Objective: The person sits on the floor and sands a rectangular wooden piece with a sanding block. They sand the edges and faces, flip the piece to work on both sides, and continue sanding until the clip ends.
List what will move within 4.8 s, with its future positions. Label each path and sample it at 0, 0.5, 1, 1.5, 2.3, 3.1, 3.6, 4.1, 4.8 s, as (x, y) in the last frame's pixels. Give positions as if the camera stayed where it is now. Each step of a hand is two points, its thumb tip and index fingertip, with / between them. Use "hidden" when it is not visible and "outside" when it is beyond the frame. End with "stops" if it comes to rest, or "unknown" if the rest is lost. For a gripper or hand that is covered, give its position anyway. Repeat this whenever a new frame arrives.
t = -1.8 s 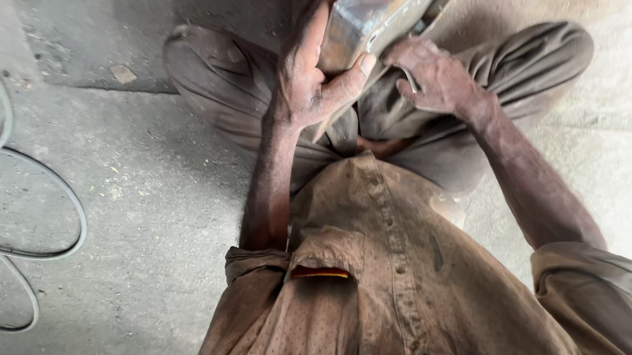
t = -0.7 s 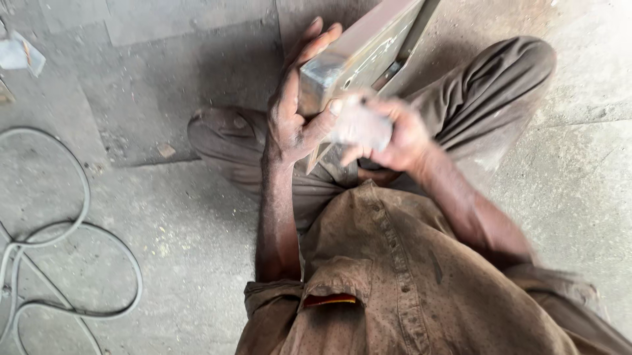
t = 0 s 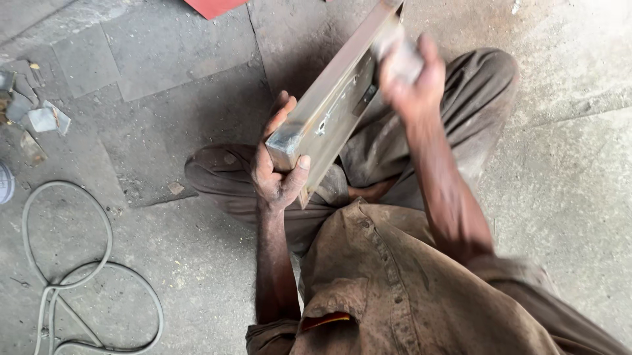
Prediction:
rectangular tray-like panel with one red face: (336, 104) (329, 95) (324, 100) (317, 97) (313, 100) (303, 89) (302, 94) (301, 98) (305, 106)
left hand: (308, 155)/(284, 112) (291, 149)/(259, 107) (286, 156)/(256, 114) (279, 155)/(245, 112) (267, 150)/(233, 111) (263, 126)/(229, 89) (264, 129)/(230, 94) (268, 134)/(232, 97) (268, 148)/(233, 108)
right hand: (429, 30)/(394, 20) (364, 77)/(368, 68) (359, 57)/(362, 44) (352, 59)/(361, 37) (342, 89)/(352, 67) (299, 115)/(283, 87) (294, 113)/(283, 86) unknown

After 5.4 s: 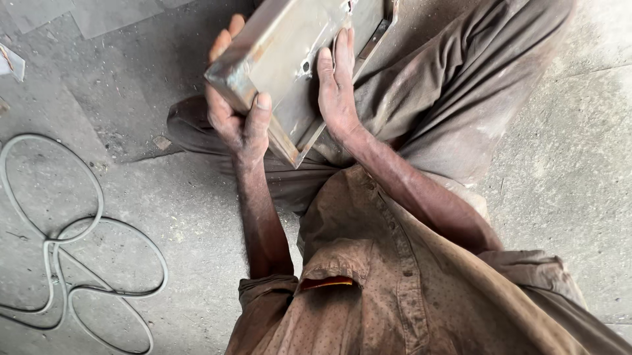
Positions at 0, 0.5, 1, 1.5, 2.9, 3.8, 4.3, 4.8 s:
rectangular tray-like panel with one red face: (308, 49) (300, 57) (298, 47) (293, 52) (301, 58) (323, 36) (311, 44) (301, 51)
folded piece of sandpaper: hidden hidden (356, 25) (369, 30) hidden hidden (316, 99) (370, 25)
left hand: (270, 99)/(222, 39) (263, 96)/(216, 43) (252, 89)/(209, 42) (246, 71)/(202, 33) (236, 42)/(237, 54) (251, 36)/(254, 43) unknown
right hand: (318, 46)/(334, 15) (323, 47)/(332, 11) (362, 26)/(351, 3) (369, 25)/(358, 10) (326, 80)/(311, 62) (304, 87)/(278, 60) (345, 107)/(322, 87) (386, 55)/(362, 37)

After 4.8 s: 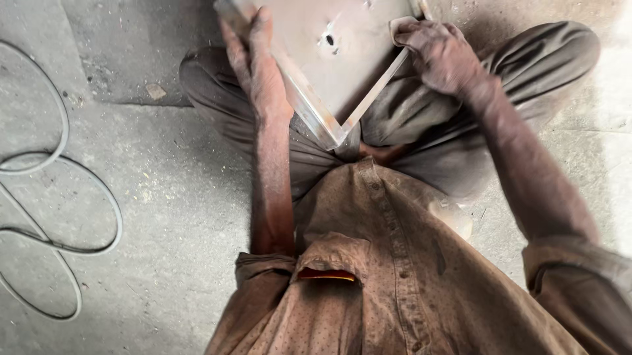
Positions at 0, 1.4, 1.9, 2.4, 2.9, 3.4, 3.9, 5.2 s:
rectangular tray-like panel with one red face: (336, 35) (346, 47) (343, 54) (334, 55) (338, 52) (337, 52) (339, 54) (338, 59)
folded piece of sandpaper: (404, 32) hidden hidden (370, 45) (368, 58) (375, 36) (363, 50) (416, 45)
left hand: (262, 22)/(220, 5) (317, 93)/(277, 50) (307, 90)/(268, 49) (304, 87)/(266, 43) (296, 69)/(259, 38) (288, 58)/(247, 33) (301, 54)/(263, 24) (302, 55)/(258, 23)

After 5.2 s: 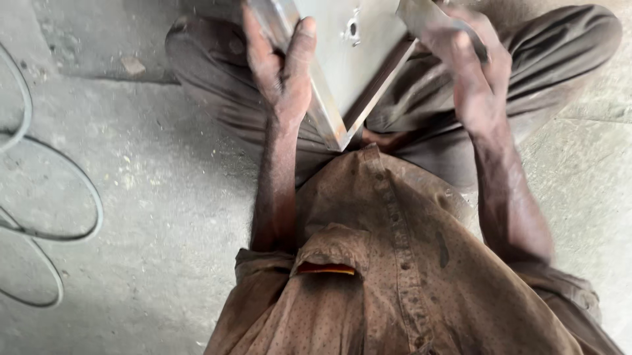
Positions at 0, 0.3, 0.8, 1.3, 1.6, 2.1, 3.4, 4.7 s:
rectangular tray-like panel with one red face: (346, 37) (352, 38) (356, 32) (337, 34) (350, 19) outside outside (363, 18)
folded piece of sandpaper: (434, 26) (360, 33) (447, 38) (452, 67) (445, 77) (461, 57) hidden hidden
left hand: (306, 32)/outside (322, 38)/outside (317, 35)/outside (257, 46)/(203, 32) (307, 80)/(261, 19) (331, 41)/outside (285, 17)/outside (260, 34)/(295, 24)
right hand: (446, 47)/(426, 39) (387, 79)/(380, 46) (463, 62)/(448, 39) (459, 82)/(461, 47) (448, 78)/(452, 59) (457, 69)/(473, 31) outside (394, 30)/outside

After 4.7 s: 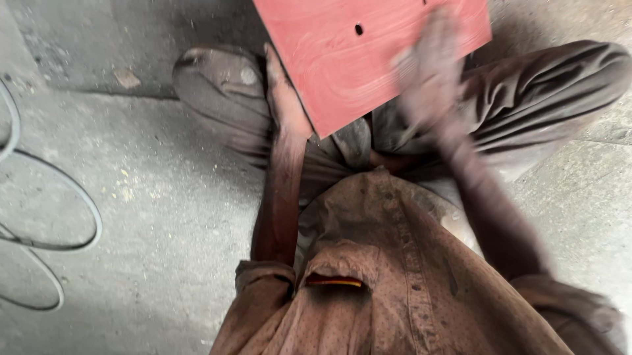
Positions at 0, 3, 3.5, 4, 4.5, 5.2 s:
left hand: (263, 51)/(299, 36) (279, 65)/(312, 51) (267, 55)/(299, 38) (290, 66)/(274, 33) (265, 56)/(297, 41) (237, 98)/(229, 40)
right hand: (402, 47)/(435, 9) outside (324, 110)/(346, 62) (315, 116)/(333, 67) (397, 28)/outside (275, 62)/outside

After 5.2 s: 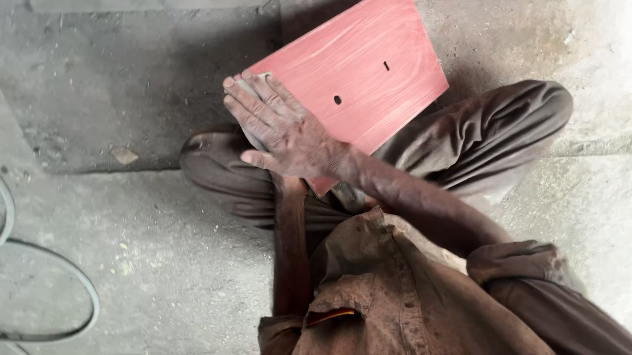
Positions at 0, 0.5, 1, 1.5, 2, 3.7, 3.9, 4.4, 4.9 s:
rectangular tray-like panel with one red face: (351, 91) (345, 93) (340, 91) (340, 92) (360, 73) (355, 96) (354, 107) (349, 108) (343, 97)
left hand: (235, 162)/(223, 114) (258, 131)/(277, 116) (252, 133)/(270, 114) (255, 128)/(272, 108) (275, 120)/(290, 101) (270, 119)/(294, 102) (263, 131)/(277, 97) (259, 119)/(284, 97) (255, 119)/(275, 98)
right hand: (269, 128)/(275, 76) (390, 46)/(421, 30) (372, 21)/(398, 0) (343, 36)/outside (277, 138)/(269, 76) (346, 102)/(360, 66) (342, 139)/(350, 105) (384, 99)/(398, 75) (391, 72)/(401, 55)

